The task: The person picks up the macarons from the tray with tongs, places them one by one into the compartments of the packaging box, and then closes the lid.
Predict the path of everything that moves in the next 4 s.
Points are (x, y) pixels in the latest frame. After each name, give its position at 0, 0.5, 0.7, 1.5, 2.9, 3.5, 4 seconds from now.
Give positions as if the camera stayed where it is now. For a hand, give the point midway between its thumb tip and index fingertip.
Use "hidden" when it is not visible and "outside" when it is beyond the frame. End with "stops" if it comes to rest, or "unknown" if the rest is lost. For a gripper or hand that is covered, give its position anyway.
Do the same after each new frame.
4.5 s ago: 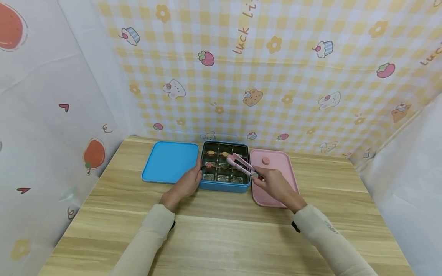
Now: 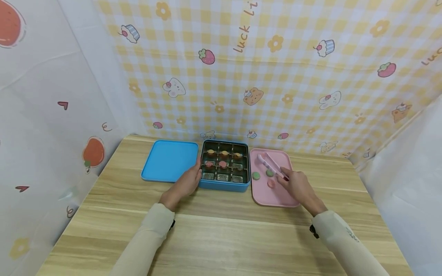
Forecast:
pink tongs: (272, 166) (265, 165) (264, 165) (256, 168) (257, 168) (274, 178) (271, 183)
pink macaron: (262, 157) (255, 155) (254, 155) (244, 160) (237, 166) stops
right hand: (277, 173) (271, 176) (269, 177) (262, 181) (263, 179) (280, 186) (280, 190)

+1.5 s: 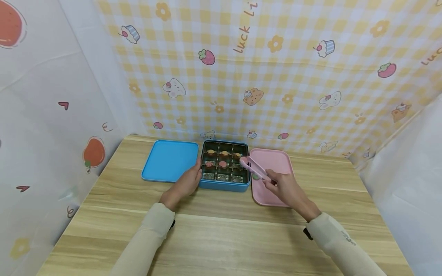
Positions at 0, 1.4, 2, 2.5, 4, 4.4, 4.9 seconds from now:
pink tongs: (256, 169) (257, 168) (274, 178) (271, 183) (271, 183) (271, 182) (270, 174)
pink macaron: (244, 160) (237, 166) stops
green macaron: (256, 176) (256, 176) (256, 176) (256, 176) (257, 175) (257, 175) (257, 165)
right hand: (262, 181) (263, 179) (280, 186) (280, 190) (277, 188) (278, 187) (278, 181)

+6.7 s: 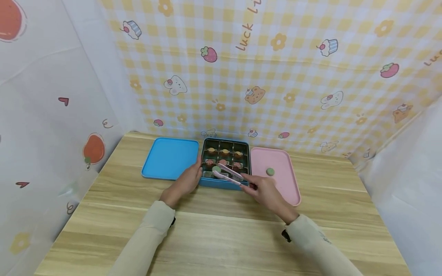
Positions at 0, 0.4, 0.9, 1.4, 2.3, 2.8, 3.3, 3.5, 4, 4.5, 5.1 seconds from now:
pink tongs: (231, 176) (227, 176) (225, 176) (234, 171) (277, 172) (284, 179) (284, 180) (284, 180) (283, 179) (279, 175) (273, 173)
green macaron: (216, 169) (211, 171) (209, 174) stops
green macaron: (270, 171) (270, 171) (270, 171) (270, 171) (270, 171) (270, 171) (272, 171) (272, 171) (271, 169) (266, 165) (261, 163)
right hand: (238, 182) (232, 181) (230, 181) (240, 176) (283, 179) (290, 185) (290, 186) (290, 186) (289, 185) (286, 183) (281, 181)

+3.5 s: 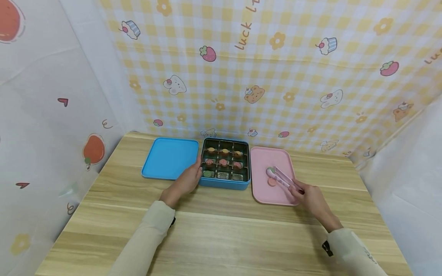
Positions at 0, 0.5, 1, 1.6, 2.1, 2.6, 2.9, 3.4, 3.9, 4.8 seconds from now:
pink tongs: (284, 179) (283, 178) (279, 175) (273, 172) (266, 170) (258, 170) (251, 174) (245, 177) (241, 178) (240, 178)
green macaron: (272, 170) (271, 168) (266, 164) (261, 162) (254, 161) (245, 162) (238, 165) (231, 170) (228, 171) (223, 175)
right hand: (290, 185) (289, 184) (286, 183) (281, 180) (274, 179) (266, 179) (260, 181) (254, 185) (248, 185) (247, 185)

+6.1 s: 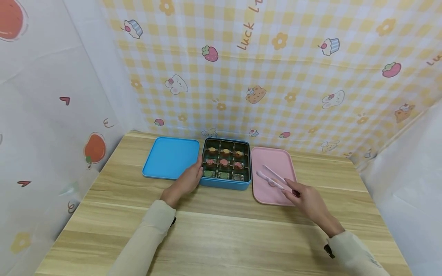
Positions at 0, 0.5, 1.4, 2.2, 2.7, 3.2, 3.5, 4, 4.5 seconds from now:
pink tongs: (276, 179) (284, 185) (287, 190) (283, 190) (278, 188) (276, 185) (273, 182) (263, 177) (255, 177)
pink macaron: (273, 183) (273, 183) (273, 182) (269, 181) (264, 179) (262, 176) (259, 172) (249, 169) (242, 170)
right hand: (283, 187) (293, 192) (297, 198) (293, 199) (289, 197) (287, 194) (285, 190) (273, 186) (265, 186)

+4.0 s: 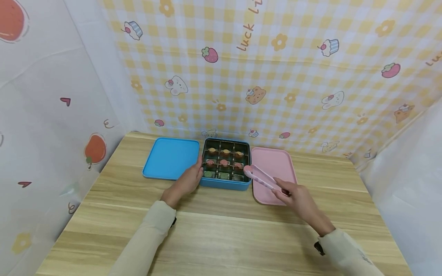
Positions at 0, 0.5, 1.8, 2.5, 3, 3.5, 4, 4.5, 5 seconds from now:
pink tongs: (263, 178) (255, 177) (253, 176) (272, 172) (273, 176) (272, 177) (272, 178) (274, 180) (276, 184)
pink macaron: (249, 169) (242, 170) (239, 178) (239, 178) (239, 178) (239, 178) (239, 178) (239, 178) hidden
right hand: (273, 187) (265, 187) (260, 182) (276, 182) (279, 187) (278, 193) (279, 184) (255, 167) (216, 161)

